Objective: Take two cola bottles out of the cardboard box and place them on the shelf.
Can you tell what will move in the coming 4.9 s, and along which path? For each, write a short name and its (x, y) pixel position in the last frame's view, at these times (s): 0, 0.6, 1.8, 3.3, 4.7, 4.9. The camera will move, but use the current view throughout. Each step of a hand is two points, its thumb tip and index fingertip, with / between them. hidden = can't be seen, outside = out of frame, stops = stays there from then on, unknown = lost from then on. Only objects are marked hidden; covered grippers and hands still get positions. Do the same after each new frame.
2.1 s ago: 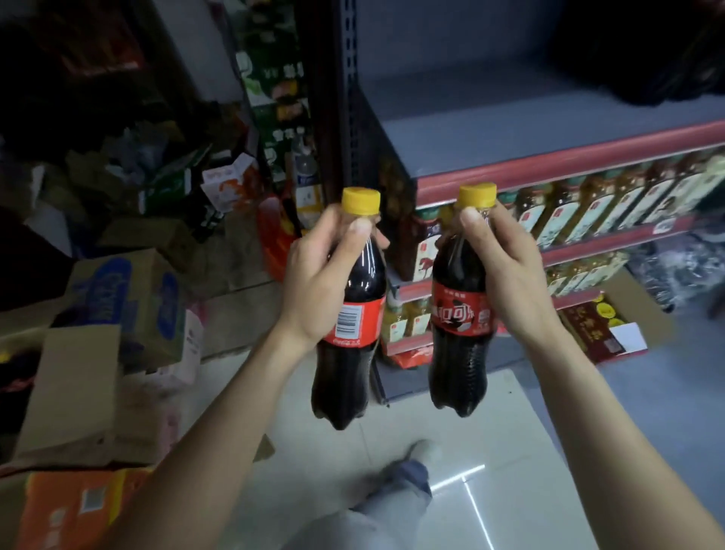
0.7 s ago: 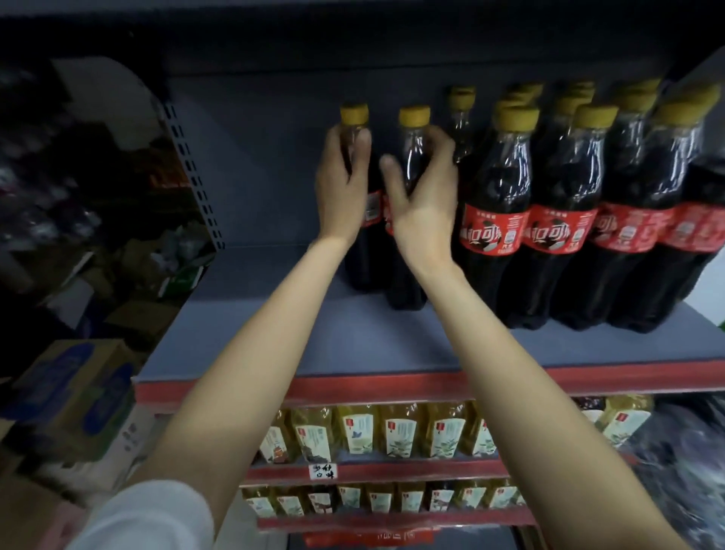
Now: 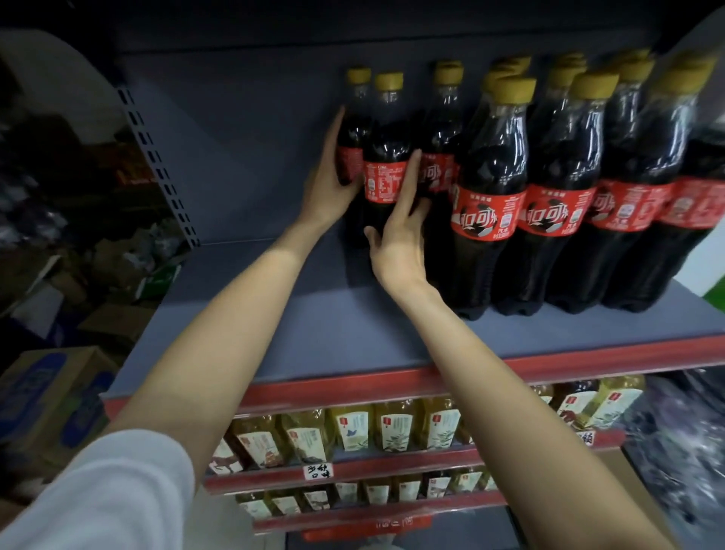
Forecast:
yellow-capped cola bottle: (386, 172) (395, 155) stops
left hand: (373, 169)/(338, 113) (312, 225)/(301, 193) outside outside outside outside
right hand: (373, 229)/(420, 153) (348, 258)/(380, 202) outside outside outside outside/(11, 389)

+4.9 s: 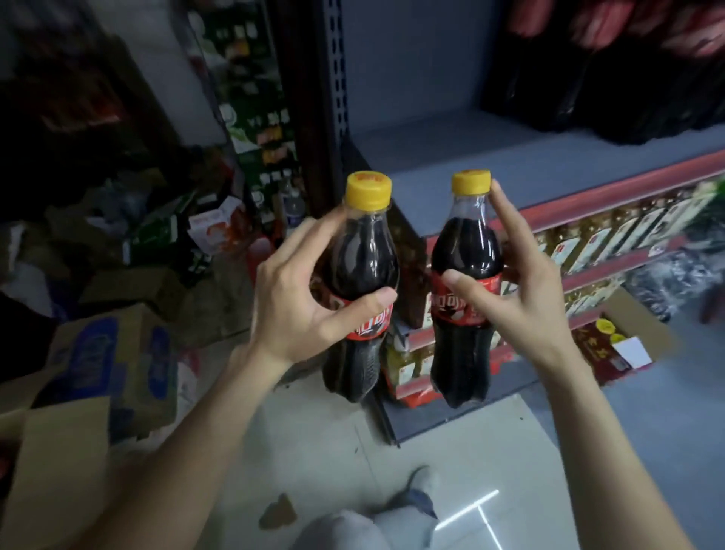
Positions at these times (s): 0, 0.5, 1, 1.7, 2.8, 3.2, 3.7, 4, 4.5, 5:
yellow-capped cola bottle: (360, 289) (616, 26) (577, 26) (555, 17) hidden hidden hidden hidden hidden hidden
yellow-capped cola bottle: (466, 293) outside outside (679, 5) hidden hidden hidden hidden hidden hidden
left hand: (386, 279)/(353, 213) (658, 29)/outside outside outside (122, 455)/(110, 432) outside outside outside outside outside
right hand: (447, 271)/(490, 180) (703, 32)/outside outside (624, 62)/outside (188, 408)/(176, 383) (34, 452)/(20, 424) outside outside outside outside

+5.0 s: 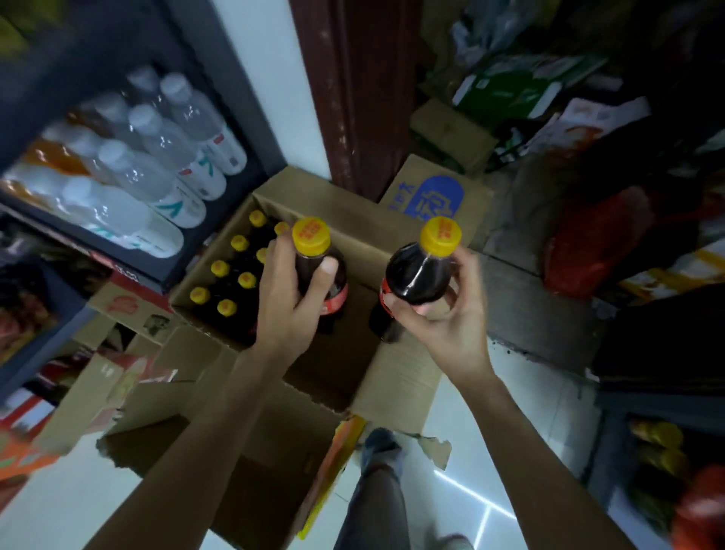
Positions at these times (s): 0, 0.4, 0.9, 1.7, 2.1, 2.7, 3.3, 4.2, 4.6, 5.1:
yellow-capped cola bottle: (321, 278) outside hidden hidden hidden hidden hidden hidden hidden hidden
yellow-capped cola bottle: (412, 281) outside hidden hidden hidden hidden hidden hidden hidden hidden
left hand: (331, 253)/(322, 236) outside unknown
right hand: (387, 298)/(431, 241) outside unknown

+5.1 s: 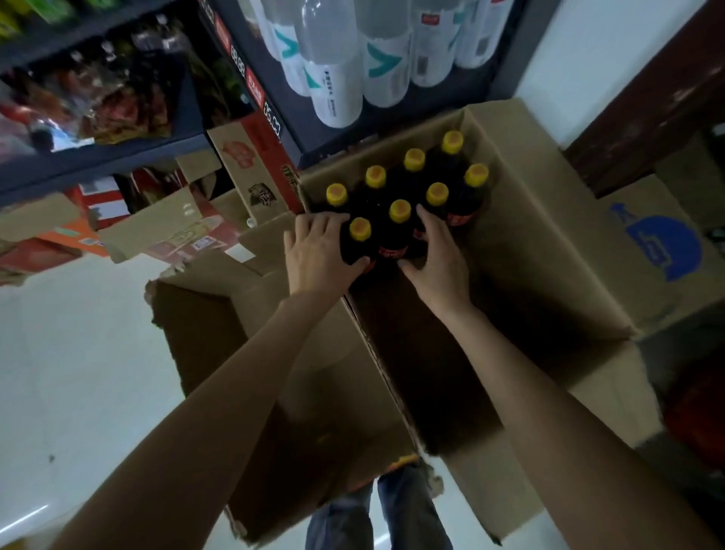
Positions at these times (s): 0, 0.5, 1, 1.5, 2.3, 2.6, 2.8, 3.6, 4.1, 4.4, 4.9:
yellow-capped cola bottle: (360, 247) (366, 248) (718, 452) hidden hidden hidden hidden hidden hidden hidden hidden
yellow-capped cola bottle: (395, 236) (419, 241) outside hidden hidden hidden hidden hidden hidden hidden hidden
left hand: (365, 252)/(344, 209) (376, 249)/(362, 223) outside unknown
right hand: (398, 259)/(419, 204) (393, 254)/(434, 218) outside unknown

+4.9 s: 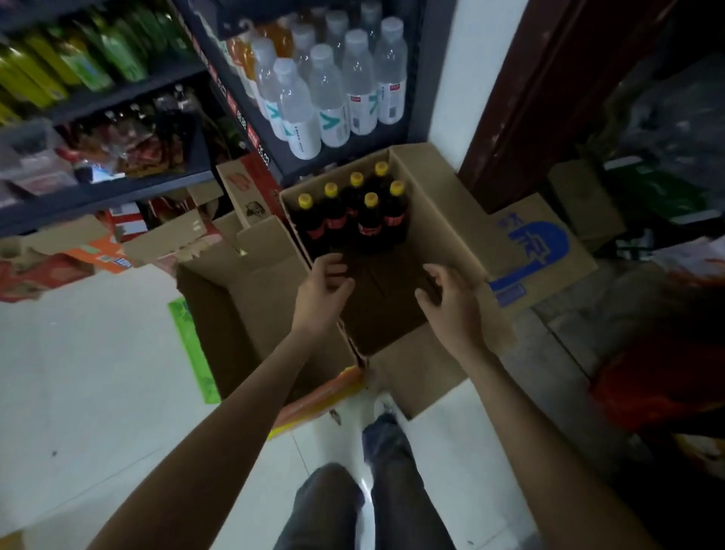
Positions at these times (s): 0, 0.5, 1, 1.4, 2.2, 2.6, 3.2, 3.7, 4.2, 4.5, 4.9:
yellow-capped cola bottle: (370, 223) (371, 223) (359, 214) (400, 223) hidden hidden hidden hidden hidden hidden hidden
yellow-capped cola bottle: (395, 212) (395, 213) (398, 225) (486, 258) hidden hidden hidden hidden hidden hidden hidden
left hand: (350, 279)/(341, 256) (382, 233)/(358, 205) (372, 216)/(352, 190) (426, 231)/(411, 180) unknown
right hand: (417, 289)/(423, 264) (389, 222)/(408, 188) (377, 223)/(403, 199) (460, 243)/(524, 214) unknown

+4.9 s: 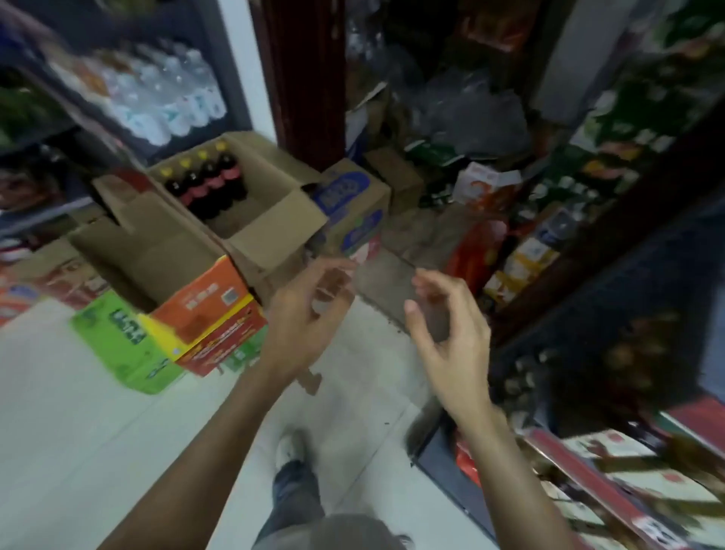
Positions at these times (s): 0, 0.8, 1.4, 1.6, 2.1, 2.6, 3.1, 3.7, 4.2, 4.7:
yellow-capped cola bottle: (179, 193) (179, 193) (174, 189) (174, 193) (160, 140) (235, 151) (308, 256) outside outside outside
yellow-capped cola bottle: (197, 188) (197, 188) (199, 187) (201, 195) (204, 154) (280, 182) (348, 342) outside outside outside
left hand: (350, 283)/(358, 270) (166, 183)/(164, 185) (172, 177)/(162, 168) (173, 182)/(164, 173) (159, 126)/(155, 120) (241, 127)/(248, 135) (334, 237)/(339, 248) outside unknown
right hand: (416, 299)/(417, 276) (227, 175)/(226, 168) (189, 179)/(193, 160) (189, 188)/(192, 169) (181, 144)/(200, 130) (256, 158)/(294, 152) (337, 306)/(391, 302) outside unknown

